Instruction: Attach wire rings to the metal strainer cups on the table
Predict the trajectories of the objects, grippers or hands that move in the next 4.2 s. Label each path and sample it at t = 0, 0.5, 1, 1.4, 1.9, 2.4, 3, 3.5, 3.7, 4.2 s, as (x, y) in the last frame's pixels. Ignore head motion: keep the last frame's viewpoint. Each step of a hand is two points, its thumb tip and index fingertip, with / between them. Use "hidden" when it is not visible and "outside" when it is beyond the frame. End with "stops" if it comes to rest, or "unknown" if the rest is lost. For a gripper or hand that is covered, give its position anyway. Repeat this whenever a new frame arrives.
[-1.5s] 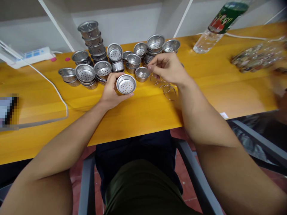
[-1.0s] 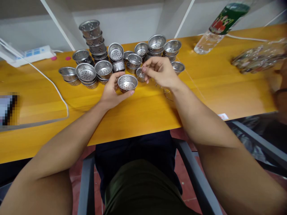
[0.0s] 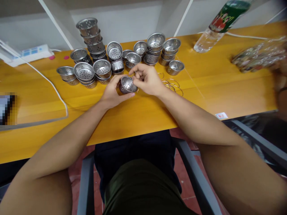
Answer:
perforated steel strainer cup: (128, 85) (127, 87) (125, 88) (125, 88) (125, 87) (122, 83) (123, 84) (128, 87) (129, 87) (127, 82)
thin wire ring: (130, 83) (128, 86) (128, 89) (128, 89) (127, 88) (125, 83) (124, 84) hidden hidden hidden
left hand: (137, 97)/(128, 77) (137, 95)/(130, 82) (136, 99)/(129, 84) (135, 98)/(128, 83) (134, 97)/(128, 82) (133, 94)/(123, 75) (133, 94)/(124, 76) stops
right hand: (125, 82)/(130, 78) (124, 83)/(128, 83) (131, 93)/(133, 88) (130, 92)/(133, 87) (130, 93)/(133, 88) (130, 84)/(129, 83) (132, 94)/(122, 89) (144, 62)/(147, 63) (141, 79)/(139, 72) (129, 92)/(134, 88)

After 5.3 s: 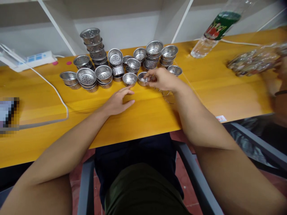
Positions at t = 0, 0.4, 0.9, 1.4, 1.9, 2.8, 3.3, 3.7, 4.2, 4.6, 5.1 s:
perforated steel strainer cup: (143, 79) (130, 86) (129, 88) (129, 89) (127, 87) (130, 88) (130, 88) (128, 89) (124, 90) stops
thin wire ring: hidden hidden (155, 81) (151, 83) (149, 79) (134, 82) (133, 82) (131, 85) (128, 89) (128, 93) (127, 93)
left hand: (133, 102)/(134, 95) (137, 99)/(129, 80) (133, 99)/(127, 81) (134, 99)/(127, 82) (135, 98)/(125, 80) (132, 98)/(126, 84) (132, 99)/(126, 83) (137, 103)/(128, 80) (134, 95)/(128, 84) (136, 99)/(127, 84) (136, 100)/(127, 84)
right hand: (142, 86)/(144, 81) (136, 97)/(138, 91) (158, 80)/(154, 79) (154, 83)/(154, 83) (148, 84)/(146, 77) (131, 84)/(133, 81) (129, 84)/(133, 80) (129, 86)/(132, 84) (130, 93)/(130, 90) (130, 97)/(132, 91) (131, 98)/(133, 92)

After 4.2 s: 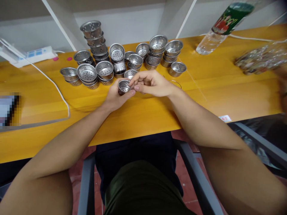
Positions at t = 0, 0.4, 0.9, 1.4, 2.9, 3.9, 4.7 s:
perforated steel strainer cup: (125, 87) (126, 88) (126, 88) (126, 87) (123, 83) (131, 72) (132, 74)
left hand: (135, 93)/(129, 82) (137, 97)/(128, 81) (137, 97)/(128, 81) (138, 96)/(128, 82) (135, 93)/(121, 75) (130, 93)/(125, 84) (119, 76)/(113, 74)
right hand: (131, 91)/(131, 87) (131, 94)/(134, 88) (132, 96)/(134, 90) (133, 95)/(135, 90) (131, 91)/(126, 88) (134, 78)/(133, 75) (132, 84)/(135, 79)

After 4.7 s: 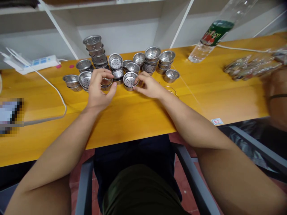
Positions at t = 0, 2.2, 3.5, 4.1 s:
tall stack of steel strainer cups: (97, 54) (89, 49) (114, 107) (108, 92)
perforated steel strainer cup: (92, 42) hidden (147, 80) (136, 97)
perforated steel strainer cup: hidden hidden (140, 86) (135, 105)
perforated steel strainer cup: hidden hidden (120, 94) (105, 75)
left hand: (118, 82)/(112, 80) (75, 30)/(99, 41) (121, 85)/(127, 92) (96, 71)/(115, 77)
right hand: (130, 89)/(134, 85) (138, 74)/(139, 70) (139, 90)/(134, 76) (134, 113)/(128, 96)

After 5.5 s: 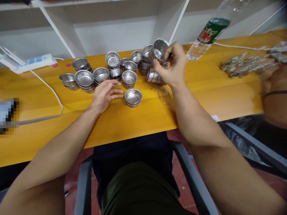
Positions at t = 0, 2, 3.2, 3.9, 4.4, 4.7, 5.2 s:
tall stack of steel strainer cups: (155, 74) (149, 71) (149, 71) (149, 70) stops
perforated steel strainer cup: (133, 96) (133, 96) (124, 90) (121, 89) (127, 91) (128, 90) (131, 92)
perforated steel strainer cup: (133, 104) (133, 104) (123, 96) (116, 93) (120, 94) (118, 93) (115, 92)
perforated steel strainer cup: (160, 50) (160, 47) (151, 60) (156, 59) stops
left hand: (114, 81)/(116, 85) (125, 94)/(122, 91) (129, 99)/(123, 89) (127, 97)/(119, 85) (127, 103)/(123, 88) (127, 102)/(120, 90) (124, 99)/(115, 90)
right hand: (150, 60)/(151, 52) (145, 64)/(146, 59) (144, 74)/(144, 60) (146, 62)/(149, 48) (123, 102)/(119, 86) (128, 101)/(122, 85) (129, 100)/(126, 87)

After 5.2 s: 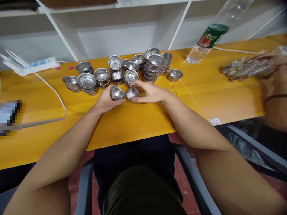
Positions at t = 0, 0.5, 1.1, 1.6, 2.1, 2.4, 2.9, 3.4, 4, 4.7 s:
perforated steel strainer cup: (117, 94) (117, 91) (118, 89) (119, 89) (119, 89) (119, 89) (119, 88) (120, 88) (124, 92) (125, 93)
thin wire ring: hidden hidden (158, 92) (158, 91) (157, 90) (157, 89) (156, 83) (144, 81) (129, 88) (127, 90)
left hand: (125, 101)/(117, 92) (126, 98)/(116, 86) (122, 97)/(115, 84) (123, 97)/(116, 85) (124, 97)/(116, 85) (124, 97)/(116, 85) (126, 96)/(116, 83) (126, 97)/(117, 83) (129, 102)/(123, 88) (131, 103)/(124, 87)
right hand: (131, 102)/(128, 89) (134, 100)/(129, 87) (161, 91)/(159, 91) unknown

